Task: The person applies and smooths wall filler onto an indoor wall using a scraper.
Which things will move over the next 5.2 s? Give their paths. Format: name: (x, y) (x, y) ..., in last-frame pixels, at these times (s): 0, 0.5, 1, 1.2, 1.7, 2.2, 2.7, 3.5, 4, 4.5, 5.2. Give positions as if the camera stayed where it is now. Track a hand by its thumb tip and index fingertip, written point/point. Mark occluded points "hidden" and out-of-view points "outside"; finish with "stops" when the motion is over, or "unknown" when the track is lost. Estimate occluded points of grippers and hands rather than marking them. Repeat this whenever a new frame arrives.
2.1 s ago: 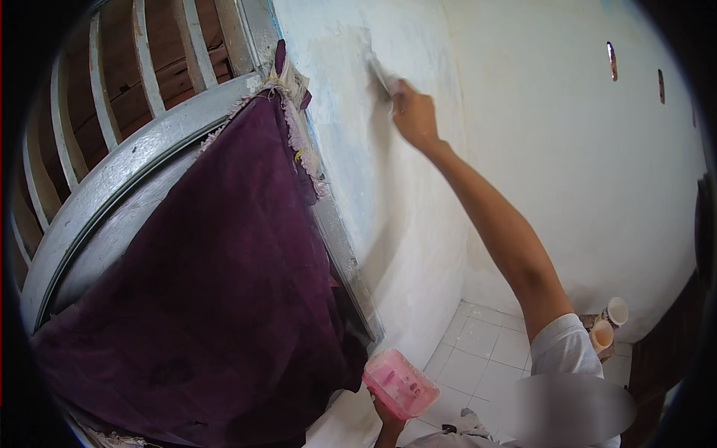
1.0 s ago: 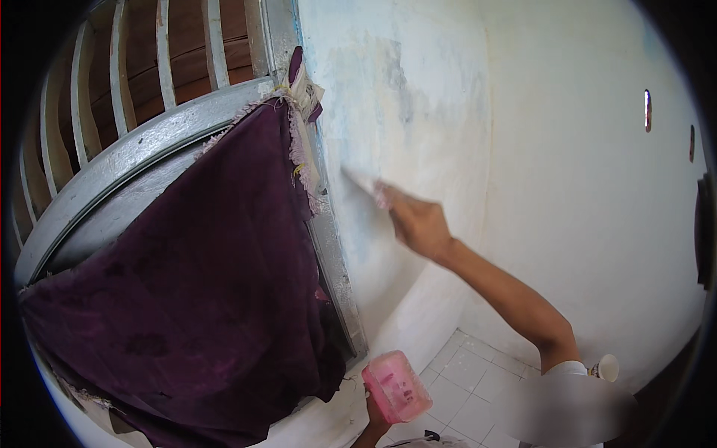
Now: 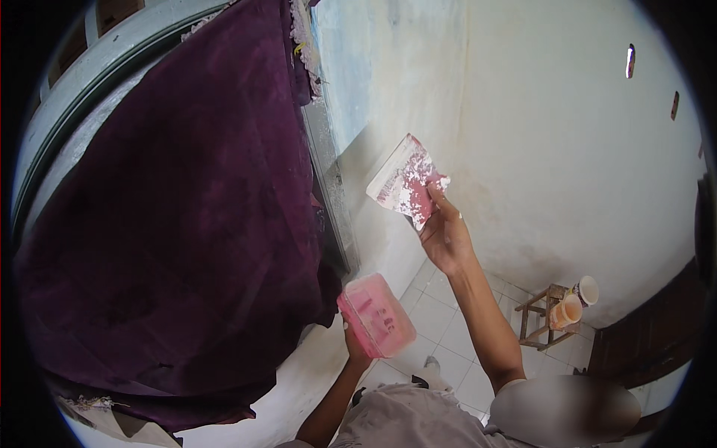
red plastic scraper: (408, 183) outside (362, 134) (405, 137) (427, 193) (422, 151) (335, 21) (356, 9) (361, 41) (342, 44) (336, 76)
pink plastic tub: (376, 317) (364, 330) (381, 315) (383, 307) (383, 291) (379, 287) (377, 290) (369, 296) (368, 301) (373, 311) (366, 320)
left hand: (346, 313)/(370, 299) (332, 331)/(349, 314) (349, 316)/(369, 301) (353, 309)/(374, 293) (354, 296)/(368, 280) (345, 295)/(361, 275) (346, 296)/(362, 278) (338, 301)/(354, 283) (336, 308)/(353, 290) (339, 314)/(358, 297) (330, 320)/(352, 303)
right hand: (435, 184)/(422, 179) outside (389, 155)/(381, 126) (429, 136)/(426, 124) (445, 206)/(444, 223) (435, 153)/(426, 143) (345, 16)/(348, 22) (366, 5)/(374, 8) (371, 38)/(374, 45) (340, 80)/(333, 47) (339, 120)/(333, 76)

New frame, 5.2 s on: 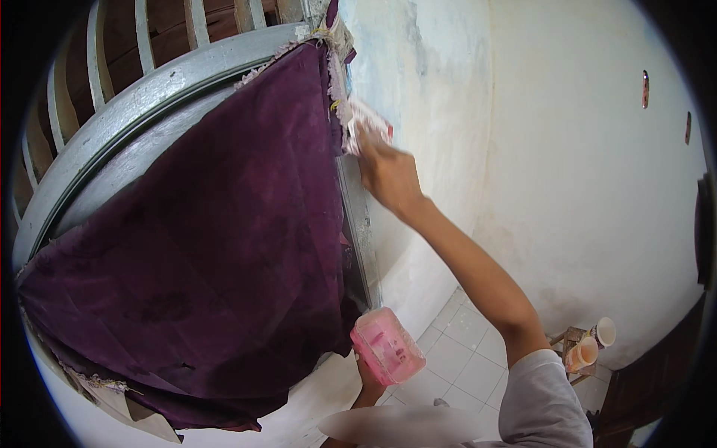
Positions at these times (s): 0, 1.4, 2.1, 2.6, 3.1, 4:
red plastic scraper: (366, 123) (390, 165) (421, 136) (374, 244) (428, 71) (411, 180)
right hand: (370, 164)/(363, 124) (420, 180)/(406, 157) (433, 154)/(430, 143) (395, 254)/(384, 233) (437, 84)/(439, 80) (426, 202)/(418, 186)

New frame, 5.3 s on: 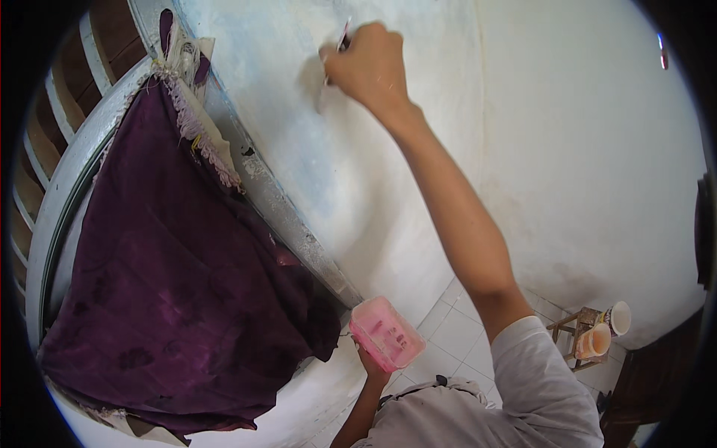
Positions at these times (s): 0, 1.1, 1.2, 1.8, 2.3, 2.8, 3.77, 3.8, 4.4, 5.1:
red plastic scraper: (338, 47) (349, 69) (369, 50) (384, 272) (419, 326) (421, 347) (485, 308) (483, 308) (431, 332) (441, 296)
pink plastic tub: (385, 334) (378, 341) (379, 338) (375, 334) hidden hidden (435, 340) (433, 339) (409, 331) (410, 324)
right hand: (343, 55)/(347, 71) (358, 62)/(361, 68) (380, 54)/(380, 56) (399, 285)/(401, 270) (433, 340)/(431, 326) (443, 359)/(441, 348) (497, 305)/(491, 304) (495, 307)/(491, 304) (450, 336)/(444, 321) (459, 287)/(452, 289)

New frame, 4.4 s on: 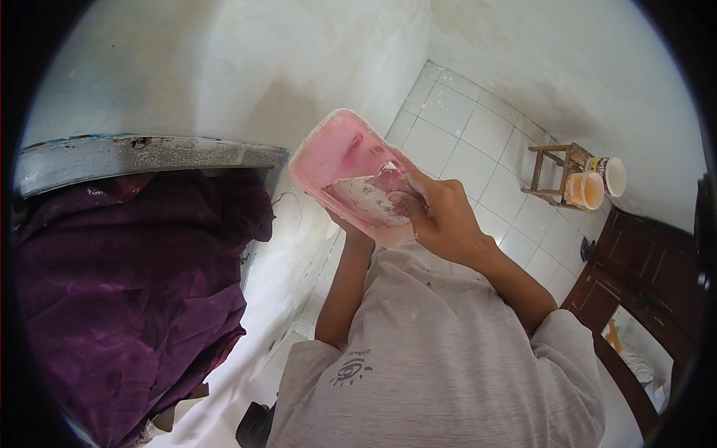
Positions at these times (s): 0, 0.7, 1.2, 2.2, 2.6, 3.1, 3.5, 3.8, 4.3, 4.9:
red plastic scraper: (373, 196) (382, 135) hidden (63, 81) hidden hidden (185, 84) hidden hidden (127, 9)
pink plastic tub: (356, 175) (355, 166) (344, 165) (347, 167) (347, 167) (348, 171) (333, 169) (335, 172) (331, 176) (327, 182)
left hand: (318, 183)/(341, 157) (310, 167)/(341, 143) (299, 168)/(336, 142) (307, 165)/(336, 144) (303, 170)/(334, 145) (307, 176)/(335, 149) (293, 181)/(321, 151) (294, 183)/(320, 153) unknown
right hand: (405, 200)/(393, 175) (410, 121)/(399, 121) unknown

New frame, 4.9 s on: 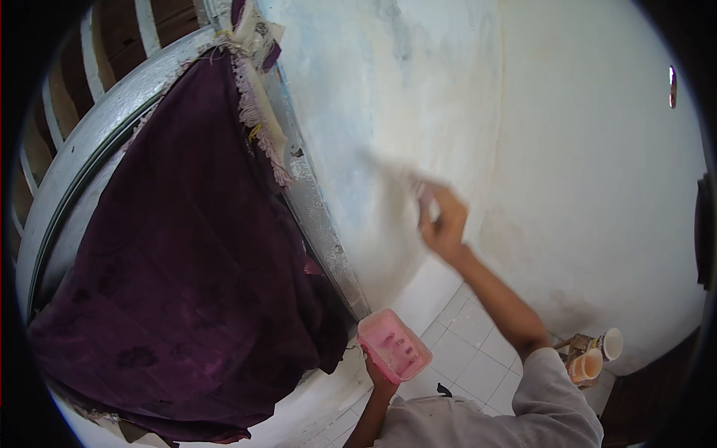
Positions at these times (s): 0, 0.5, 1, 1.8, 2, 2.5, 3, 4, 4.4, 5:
red plastic scraper: (401, 177) (361, 233) outside (400, 42) outside (313, 47) outside outside outside (319, 28)
left hand: (364, 347)/(384, 331) (368, 344)/(392, 328) (368, 343)/(390, 330) (375, 340)/(398, 326) (369, 339)/(394, 325) (365, 335)/(389, 322) (350, 340)/(374, 328) (356, 342)/(380, 333) (356, 339)/(380, 330) unknown
right hand: (421, 190)/(414, 178) (393, 247)/(374, 240) outside (428, 59)/(417, 46) outside (356, 59)/(340, 32) outside outside outside (331, 76)/(318, 34)

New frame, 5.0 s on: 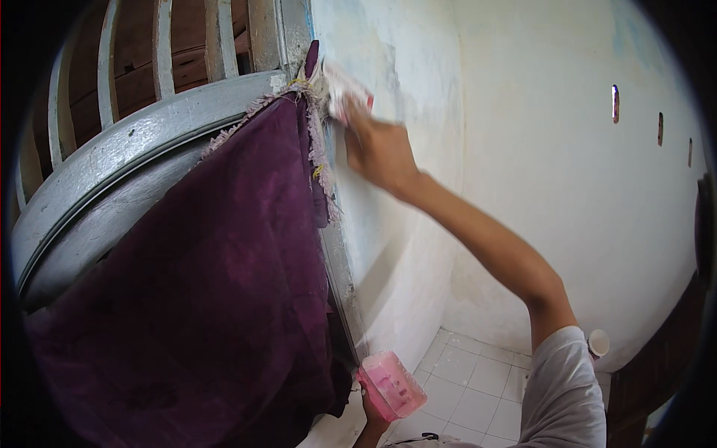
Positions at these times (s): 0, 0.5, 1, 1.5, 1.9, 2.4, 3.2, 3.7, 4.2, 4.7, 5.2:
red plastic scraper: (348, 93) outside (405, 235) (490, 352) (485, 379) (470, 301) (383, 41) (384, 39) (376, 63) (387, 7) (350, 80)
pink plastic tub: (391, 391) (392, 392) (400, 396) (415, 403) (430, 415) (398, 414) (379, 398) stops
right hand: (354, 135)/(349, 98) (382, 7)/(388, 10) (417, 245)/(414, 231) (513, 365)/(481, 364) (498, 392)/(490, 395) (485, 301)/(477, 299) (385, 29)/(387, 38) (395, 34)/(394, 41) (385, 60)/(389, 65) (404, 4)/(410, 3) (369, 110)/(346, 84)

